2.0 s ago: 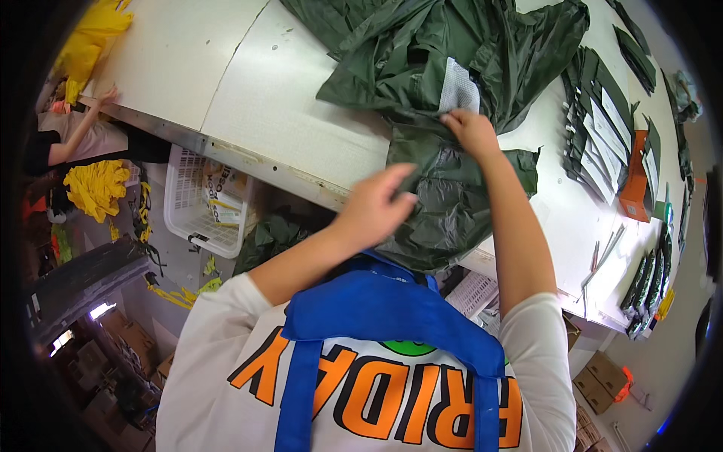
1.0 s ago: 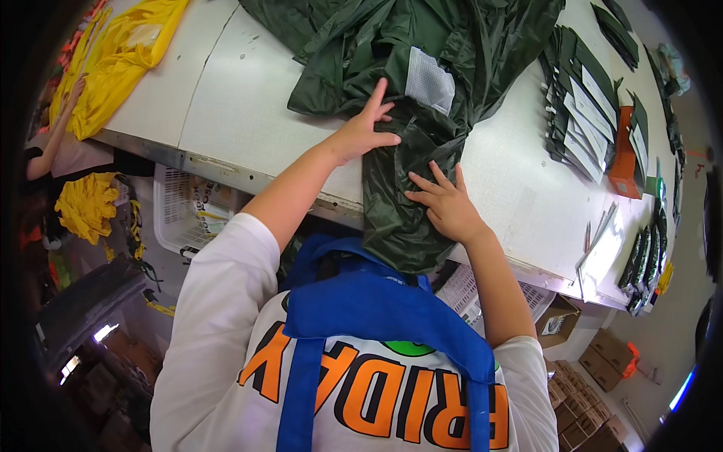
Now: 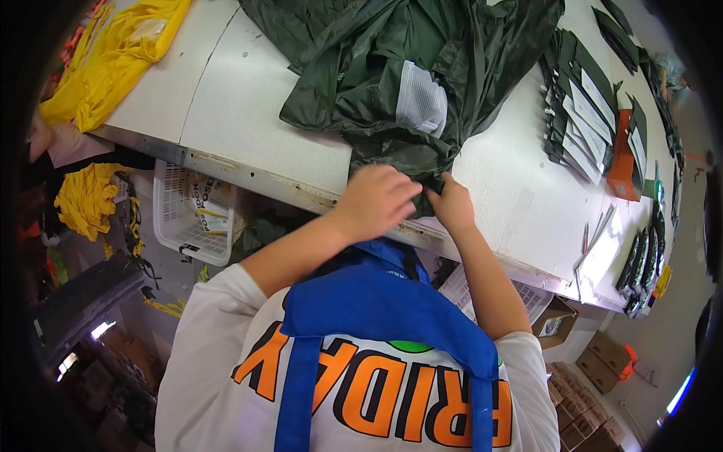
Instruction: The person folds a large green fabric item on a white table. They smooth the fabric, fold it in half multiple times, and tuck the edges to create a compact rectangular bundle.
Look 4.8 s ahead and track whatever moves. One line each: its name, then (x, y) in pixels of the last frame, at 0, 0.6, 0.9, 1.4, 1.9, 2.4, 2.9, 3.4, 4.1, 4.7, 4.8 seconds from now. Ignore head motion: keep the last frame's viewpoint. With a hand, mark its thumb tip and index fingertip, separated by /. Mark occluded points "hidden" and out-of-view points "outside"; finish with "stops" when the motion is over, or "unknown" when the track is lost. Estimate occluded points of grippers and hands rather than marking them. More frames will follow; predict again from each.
dark green rain jacket: (404, 73) (395, 70) (417, 81) (408, 86) (411, 85) (413, 84) (418, 79) (418, 78) (421, 89) (424, 98) (425, 100)
left hand: (406, 208)/(413, 182) (398, 226)/(408, 192) (396, 224)/(409, 194) (400, 186)/(395, 180) (400, 200)/(395, 190) (396, 183)/(408, 168) (398, 172)/(406, 156) (392, 181)/(401, 169) (387, 183)/(391, 173) (440, 215)/(446, 208) (441, 216)/(449, 212)
right hand: (426, 188)/(440, 183) (494, 78)/(499, 75) (517, 172)/(539, 162) (413, 211)/(415, 192) (418, 201)/(420, 193) (428, 197)/(428, 181) (444, 183)/(440, 169) (443, 200)/(450, 185) (439, 192)/(445, 193) (474, 221)/(471, 207) (475, 220)/(472, 211)

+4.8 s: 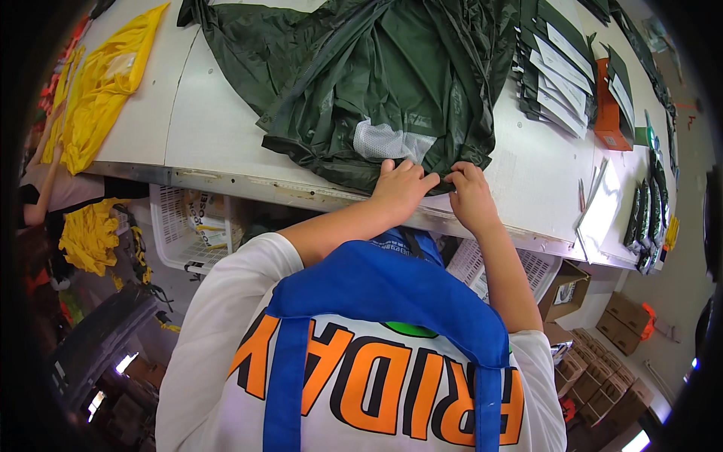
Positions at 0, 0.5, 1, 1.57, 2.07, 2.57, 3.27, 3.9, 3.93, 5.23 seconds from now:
dark green rain jacket: (384, 79) (378, 84) (369, 85) (366, 88) (389, 95) (374, 113) (388, 108) (405, 111) stops
small metal thread snips: (581, 195) (581, 195) (581, 195) (581, 195) (581, 195) (572, 180) (501, 174) (507, 185) (503, 188) (506, 211)
left hand: (419, 190)/(427, 185) (432, 197)/(425, 197) (414, 193)/(411, 191) (398, 186)/(394, 183) (304, 165)/(280, 145) (300, 195)/(284, 156) (299, 183)/(291, 149) (453, 179)/(460, 156) (453, 180)/(459, 156) (449, 157)/(449, 160)
right hand: (455, 190)/(451, 180) (445, 194)/(447, 190) (437, 200)/(439, 192) (442, 194)/(444, 188) (489, 210)/(492, 199) (579, 199)/(588, 188) (501, 177)/(505, 174) (479, 194)/(492, 174) (475, 195)/(488, 179) (481, 229)/(487, 224)

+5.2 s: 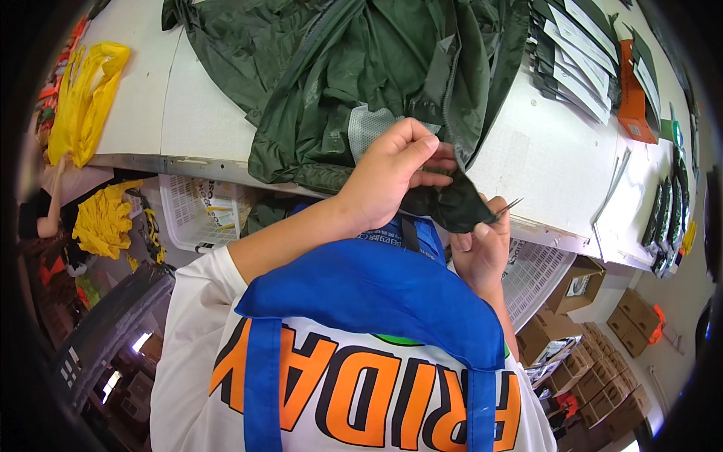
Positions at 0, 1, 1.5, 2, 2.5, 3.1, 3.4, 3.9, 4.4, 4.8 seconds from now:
dark green rain jacket: (378, 85) (374, 88) (373, 85) (387, 64) (409, 60) (300, 34) (282, 36) (252, 8) (248, 17) (256, 25)
small metal thread snips: (505, 210) (493, 160) (491, 158) (424, 148) (375, 144) (198, 59) (177, 78) (134, 130) (211, 123) (184, 138)
left hand: (436, 141)/(437, 144) (460, 169)/(467, 146) (456, 166)/(465, 146) (305, 124)/(283, 86) (223, 103)/(186, 94) (210, 124)/(201, 121) (170, 113)/(187, 100) (191, 96)/(215, 89) (191, 105)/(215, 93) (198, 111)/(228, 97)
right hand: (475, 228)/(484, 222) (487, 175)/(500, 150) (488, 171)/(498, 154) (563, 175)/(563, 168) (418, 150)/(414, 138) (280, 43)/(282, 61) (307, 54)/(307, 61) (234, 94)/(217, 72) (301, 111)/(321, 77) (289, 121)/(303, 87)

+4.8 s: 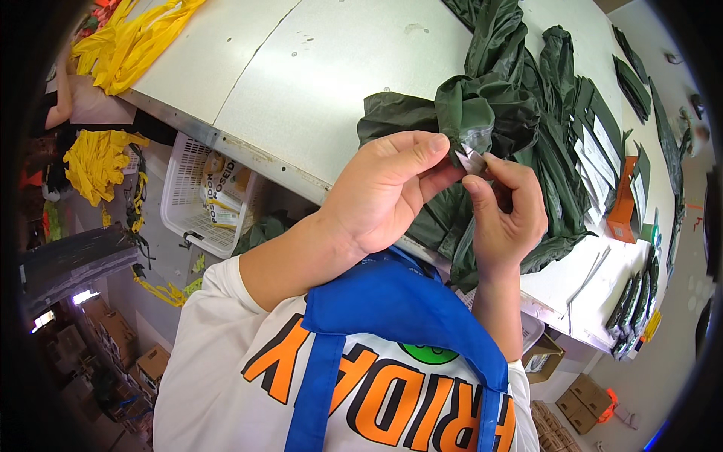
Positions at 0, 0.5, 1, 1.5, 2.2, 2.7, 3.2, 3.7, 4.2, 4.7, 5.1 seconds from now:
dark green rain jacket: (522, 130) (527, 134) (528, 136) (529, 138) (514, 139) (476, 158) (478, 163) (463, 161) (460, 159) (462, 149) (460, 135)
small metal thread snips: (477, 166) (502, 198) (529, 190) (524, 178) (517, 166) (489, 204) (512, 205) (532, 205) (495, 173) (537, 152) (520, 213)
left hand: (434, 136)/(457, 143) (447, 157)/(464, 158) (442, 146)/(462, 152) (446, 151)/(465, 152) (421, 228)/(434, 221) (165, 134)/(166, 121) (435, 118)/(427, 98) (366, 167)/(363, 159) (423, 128)/(426, 124) (426, 100)/(422, 107) (376, 148)/(380, 147)
right hand: (462, 176)/(486, 162) (468, 176)/(488, 160) (524, 201)/(526, 166) (528, 203)/(529, 182) (468, 173)/(485, 181) (482, 210)/(492, 199) (535, 160)/(535, 164) (525, 206)/(531, 203) (490, 173)/(489, 164) (523, 156)/(523, 158) (506, 202)/(508, 194)

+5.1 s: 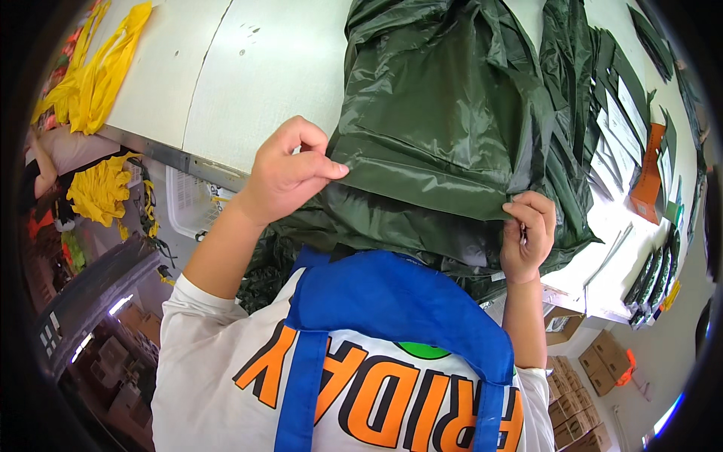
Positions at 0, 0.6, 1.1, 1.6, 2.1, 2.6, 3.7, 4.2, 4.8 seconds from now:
dark green rain jacket: (441, 136) (453, 141) (459, 140) (460, 134) (465, 130) (462, 130) (441, 137) (457, 130) (444, 125)
small metal thread snips: (523, 229) (499, 244) (508, 208) (584, 190) (561, 171) hidden hidden (589, 122) (511, 102)
left hand: (333, 170)/(333, 174) (374, 203)/(397, 168) (452, 213)/(458, 214) (434, 208)/(441, 207) (421, 211)/(437, 206) (412, 106)/(429, 91) (413, 112)/(437, 54) (424, 103)/(438, 61) (414, 77)/(446, 92)
right hand: (507, 213)/(509, 206) (485, 222)/(488, 213) (497, 215)/(511, 199) (535, 188)/(562, 169) (551, 175)/(558, 163) (541, 130)/(550, 122) (523, 92)/(518, 73) (569, 130)/(570, 109) (511, 116)/(513, 94)

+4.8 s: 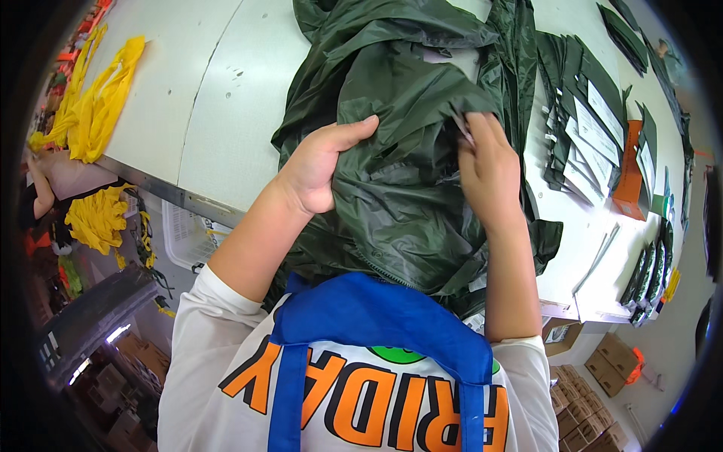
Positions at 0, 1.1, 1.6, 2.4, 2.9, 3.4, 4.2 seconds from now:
dark green rain jacket: (401, 158) (408, 166) (396, 145) (414, 180) (414, 210) (396, 217) (377, 257)
small metal thread snips: (464, 129) (461, 260) (450, 275) (438, 292) (478, 293) (525, 293) (463, 316)
left hand: (370, 118)/(401, 128) (358, 168)/(332, 98) (384, 170)/(384, 165) (387, 229)/(399, 225) (392, 255)/(390, 238) (416, 282)/(433, 270) (418, 311)/(434, 307)
right hand: (466, 142)/(465, 121) (457, 231)/(457, 219) (516, 75)/(512, 78) (447, 281)/(436, 264) (479, 259)/(495, 245) (539, 294)/(524, 263) (461, 326)/(475, 306)

